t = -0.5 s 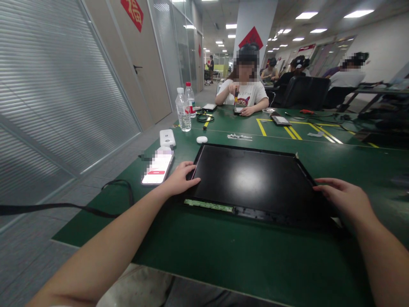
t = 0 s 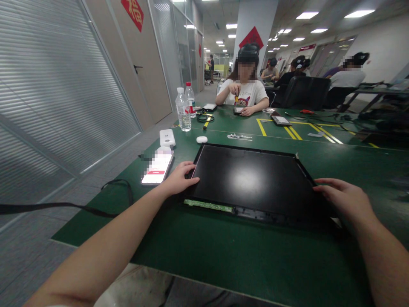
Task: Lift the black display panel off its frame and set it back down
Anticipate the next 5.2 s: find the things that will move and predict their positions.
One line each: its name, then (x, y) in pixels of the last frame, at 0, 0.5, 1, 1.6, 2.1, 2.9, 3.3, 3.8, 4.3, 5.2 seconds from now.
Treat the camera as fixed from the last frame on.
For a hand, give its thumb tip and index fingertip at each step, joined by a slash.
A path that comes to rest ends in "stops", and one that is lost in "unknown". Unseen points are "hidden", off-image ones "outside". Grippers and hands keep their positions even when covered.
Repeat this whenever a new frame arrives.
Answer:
left hand: (199, 179)/(199, 168) (199, 179)/(198, 168) (199, 180)/(199, 169) (200, 180)/(200, 170) (200, 192)/(205, 175) (198, 198)/(204, 187) (198, 197)/(200, 189) (199, 177)/(200, 173) (191, 174)/(197, 169) (191, 174)/(199, 169)

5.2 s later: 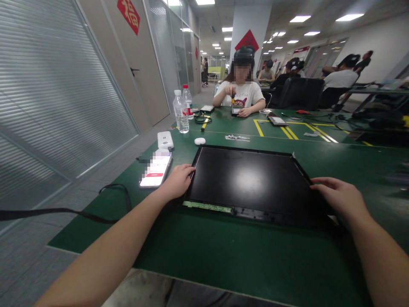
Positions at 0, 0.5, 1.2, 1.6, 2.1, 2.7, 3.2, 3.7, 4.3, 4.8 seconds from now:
left hand: (189, 176)/(197, 170) (189, 176)/(197, 171) (188, 175)/(190, 170) (188, 175)/(192, 170) (189, 171)/(195, 165) (191, 170)/(191, 161) (195, 169)/(188, 158) (198, 166)/(198, 161) (198, 168)/(201, 161) (201, 172)/(200, 159)

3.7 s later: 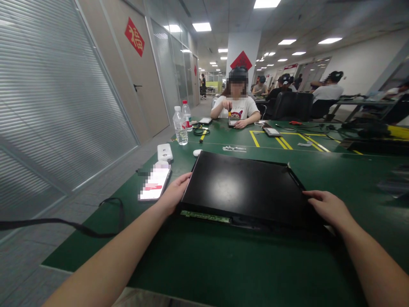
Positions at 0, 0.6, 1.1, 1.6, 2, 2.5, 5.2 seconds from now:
black display panel: (246, 186) (247, 186) (247, 184) (249, 179) (250, 179) (260, 175) (335, 180)
left hand: (196, 178)/(196, 174) (197, 181)/(199, 173) (199, 184)/(198, 171) (197, 183)/(197, 166) (197, 183)/(196, 166) (196, 180)/(197, 166) (202, 200)/(204, 189)
right hand: (309, 198)/(302, 194) (311, 199)/(303, 194) (309, 198)/(303, 193) (309, 190)/(307, 190) (308, 191)/(308, 190) (339, 181)/(328, 177) (345, 198)/(355, 195)

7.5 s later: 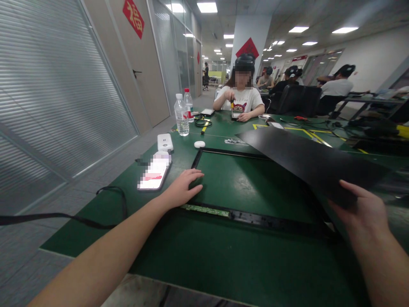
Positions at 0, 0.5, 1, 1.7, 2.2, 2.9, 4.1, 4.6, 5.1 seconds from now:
black display panel: (312, 160) (291, 159) (273, 157) (266, 158) (259, 165) (260, 168) (257, 172) stops
left hand: (203, 187)/(207, 177) (186, 160)/(185, 152) (192, 167)/(190, 156) (197, 174)/(193, 165) (200, 177)/(198, 161) (200, 178)/(197, 165) (202, 182)/(196, 170) (203, 183)/(199, 160) (203, 183)/(197, 161)
right hand: (336, 184)/(345, 178) (339, 190)/(352, 185) (328, 192)/(328, 178) (315, 188)/(318, 176) (310, 189)/(311, 180) (310, 188)/(308, 182) stops

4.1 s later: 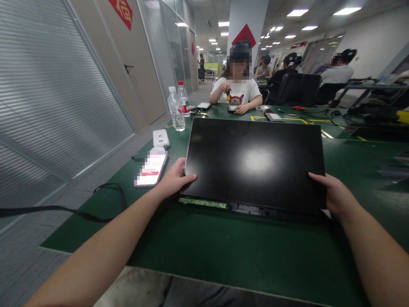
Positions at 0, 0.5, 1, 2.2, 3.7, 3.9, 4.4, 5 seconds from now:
black display panel: (254, 163) (254, 162) (254, 162) (252, 163) (239, 169) (241, 169) (245, 173) (245, 172)
left hand: (199, 176)/(193, 164) (199, 177)/(195, 154) (199, 177)/(193, 155) (199, 178)/(193, 158) (188, 171)/(191, 154) (192, 173)/(193, 156) (195, 174)/(196, 160) (193, 171)/(196, 160)
right hand: (305, 178)/(304, 173) (305, 178)/(304, 172) (305, 178)/(304, 173) (302, 176)/(303, 169) (302, 172)/(303, 165) (307, 170)/(307, 165) stops

